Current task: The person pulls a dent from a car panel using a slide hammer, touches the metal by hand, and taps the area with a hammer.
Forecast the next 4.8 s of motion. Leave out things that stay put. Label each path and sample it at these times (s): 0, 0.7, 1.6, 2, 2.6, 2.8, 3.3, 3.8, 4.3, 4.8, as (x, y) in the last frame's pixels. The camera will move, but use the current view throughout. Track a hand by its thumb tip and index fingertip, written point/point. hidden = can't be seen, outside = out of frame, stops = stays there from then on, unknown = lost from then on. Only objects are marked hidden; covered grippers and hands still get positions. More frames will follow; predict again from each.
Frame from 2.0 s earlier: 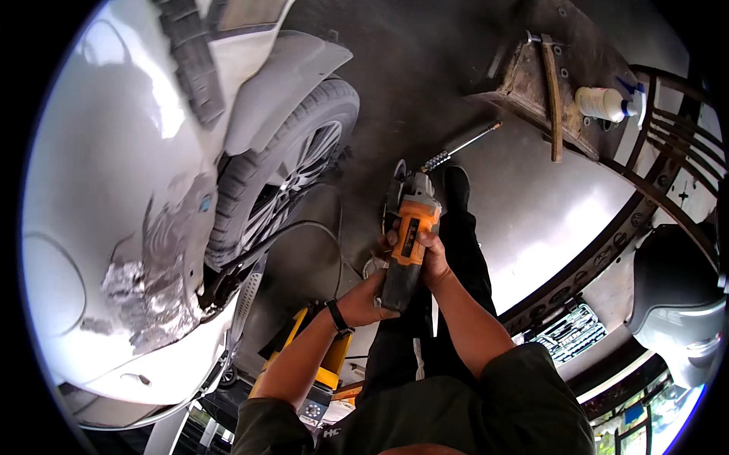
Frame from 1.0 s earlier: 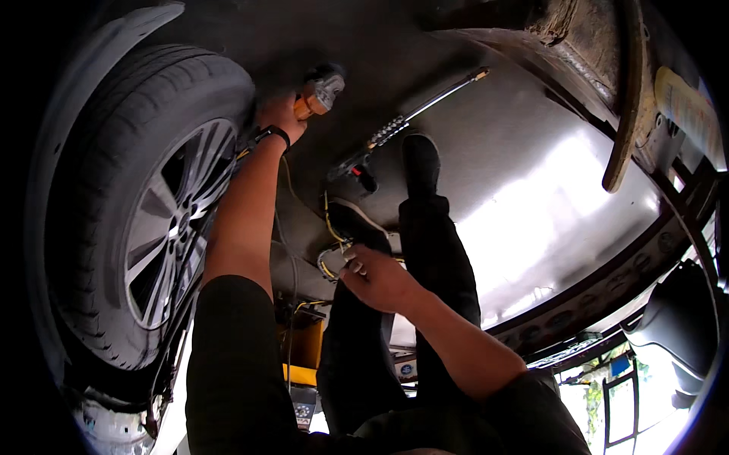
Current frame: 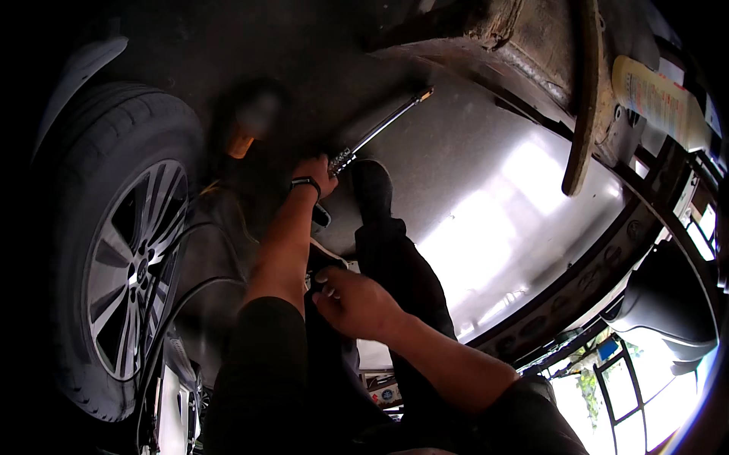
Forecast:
steel slide hammer dent puller: (355, 149) (303, 374) outside outside outside outside outside outside outside outside
left hand: (333, 179)/(322, 161) (342, 428)/(313, 396) outside outside outside outside outside outside outside outside
right hand: (320, 301)/(324, 285) (304, 405)/(303, 403) outside outside unknown

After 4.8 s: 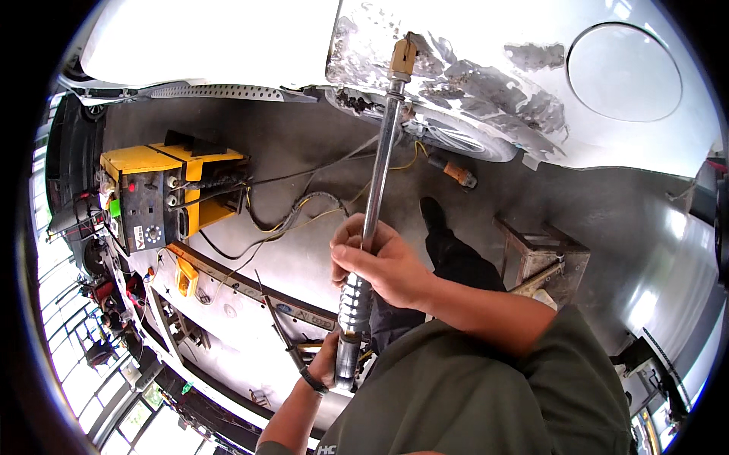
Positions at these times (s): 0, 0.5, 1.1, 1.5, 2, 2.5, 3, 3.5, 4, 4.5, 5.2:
steel slide hammer dent puller: (374, 207) (378, 207) (381, 207) (380, 206) (384, 206) (389, 216) (388, 214) (383, 214) (373, 205) (386, 209) (382, 209)
left hand: (342, 326)/(362, 331) (350, 325)/(364, 322) (355, 319)/(372, 330) (351, 320)/(372, 328) (344, 310)/(368, 325) (347, 321)/(363, 318) (355, 327)/(371, 326) (348, 325)/(370, 334) (319, 336)/(319, 329) (347, 320)/(366, 327) (347, 319)/(366, 329)
right hand: (339, 248)/(336, 244) (343, 243)/(339, 242) (350, 259)/(354, 258) (352, 258)/(356, 257) (347, 249)/(346, 247) (350, 265)/(349, 264) (355, 256)/(355, 256) (363, 199)/(353, 198) (349, 247)/(348, 223) (361, 259)/(371, 248) (355, 220)/(356, 220)

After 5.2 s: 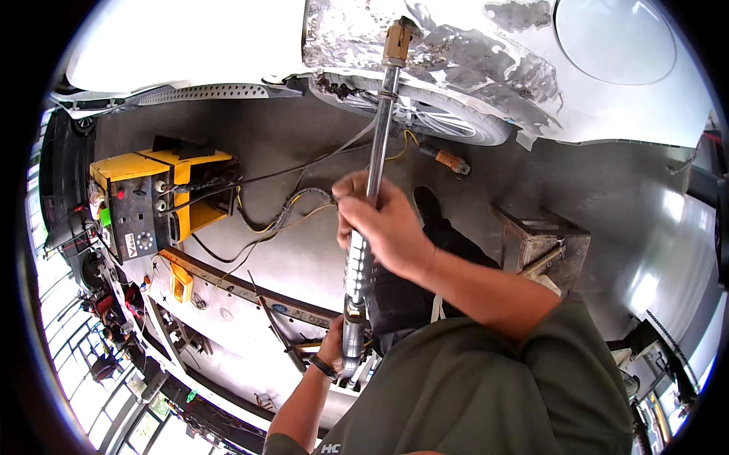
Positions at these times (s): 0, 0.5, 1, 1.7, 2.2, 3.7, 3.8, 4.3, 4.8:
steel slide hammer dent puller: (371, 196) (362, 188) (375, 195) (365, 190) (362, 189) (356, 176) (352, 176) (338, 173) (345, 171)
left hand: (342, 316)/(362, 325) (299, 328)/(305, 320) (347, 315)/(368, 328) (342, 317)/(365, 328) (330, 318)/(357, 332) (323, 301)/(339, 303) (323, 301)/(339, 303) (312, 309)/(335, 312) (301, 296)/(323, 302)
right hand: (340, 206)/(341, 206) (333, 240)/(332, 227) (346, 254)/(354, 249) (334, 251)/(341, 246) (320, 221)/(326, 227) (319, 237)/(328, 230) (316, 236)/(325, 229) (290, 223)/(300, 222) (287, 217)/(294, 207)

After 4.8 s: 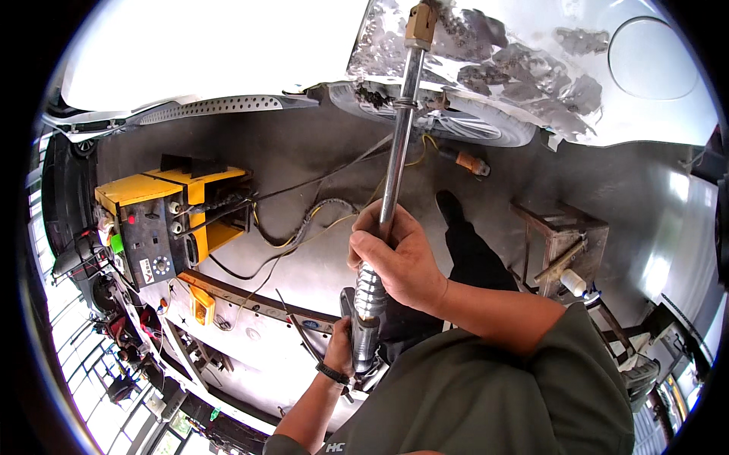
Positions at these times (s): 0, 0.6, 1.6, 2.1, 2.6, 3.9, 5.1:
steel slide hammer dent puller: (393, 184) (390, 187) (386, 178) (382, 175) (379, 176) (364, 247) (367, 200)
left hand: (347, 315)/(369, 318) (366, 316)/(381, 322) (360, 315)/(380, 321) (340, 324)/(337, 316) (359, 304)/(378, 314) (345, 351)/(367, 354) (322, 353)/(339, 351)
right hand: (355, 241)/(359, 229) (365, 262)/(372, 247) (358, 185)/(355, 179) (352, 234)/(350, 221) (350, 242)/(357, 229) (333, 298)/(332, 295) (342, 129)/(320, 140)

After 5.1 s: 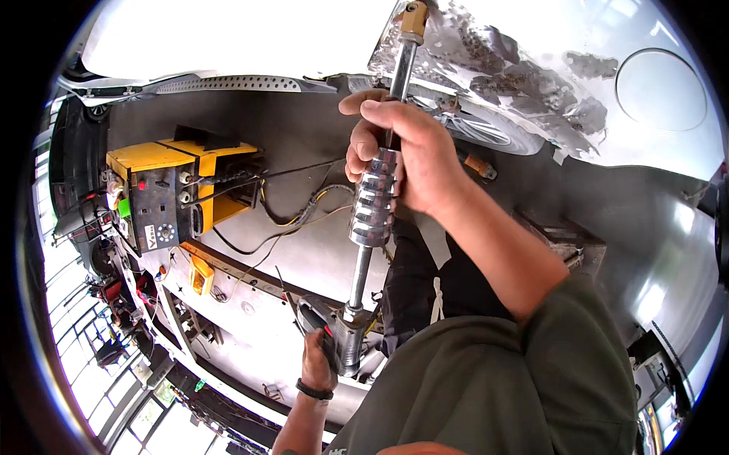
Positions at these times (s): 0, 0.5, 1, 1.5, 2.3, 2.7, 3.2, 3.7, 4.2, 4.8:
steel slide hammer dent puller: (378, 188) (390, 198) (393, 182) (395, 181) (393, 183) (406, 183) (382, 169) (433, 193) (429, 181) (406, 169)
left hand: (315, 329)/(331, 329) (325, 329)/(343, 323) (332, 322)/(352, 316) (337, 324)/(352, 318) (329, 329)/(347, 323) (339, 319)/(364, 314) (316, 317)/(326, 308) (383, 315)/(398, 313) (393, 315)/(409, 311) (373, 316)/(394, 311)
right hand: (365, 121)/(343, 128) (347, 244)/(344, 247) (352, 229)/(348, 231) (353, 229)/(349, 231) (352, 227)/(346, 228) (373, 204)/(363, 205) (357, 225)/(359, 203) (418, 249)/(424, 234) (420, 244)/(427, 229) (399, 238)/(412, 227)

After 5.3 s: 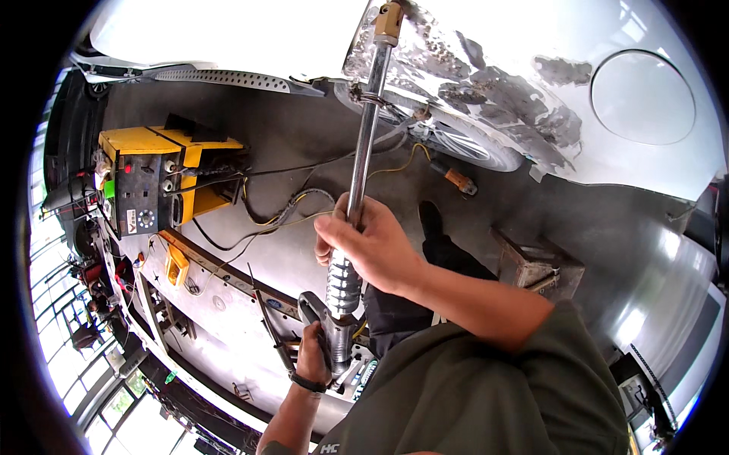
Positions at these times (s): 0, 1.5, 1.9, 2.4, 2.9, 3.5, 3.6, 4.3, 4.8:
steel slide hammer dent puller: (359, 182) (386, 207) (406, 212) (408, 211) (407, 211) (389, 206) (393, 206) (415, 223) (400, 211)
left hand: (314, 323)/(337, 321) (322, 335)/(345, 331) (340, 339)/(355, 338) (350, 340)/(365, 339) (348, 330)/(366, 329) (342, 315)/(360, 331) (347, 321)/(362, 331) (326, 322)/(338, 324) (346, 329)/(362, 329)
right hand: (318, 223)/(331, 229) (341, 250)/(343, 254) (367, 260)/(366, 262) (373, 261)/(372, 264) (379, 257)/(381, 252) (367, 264)/(377, 243) (371, 264)/(382, 243) (388, 274)/(396, 250) (384, 274)/(392, 249)

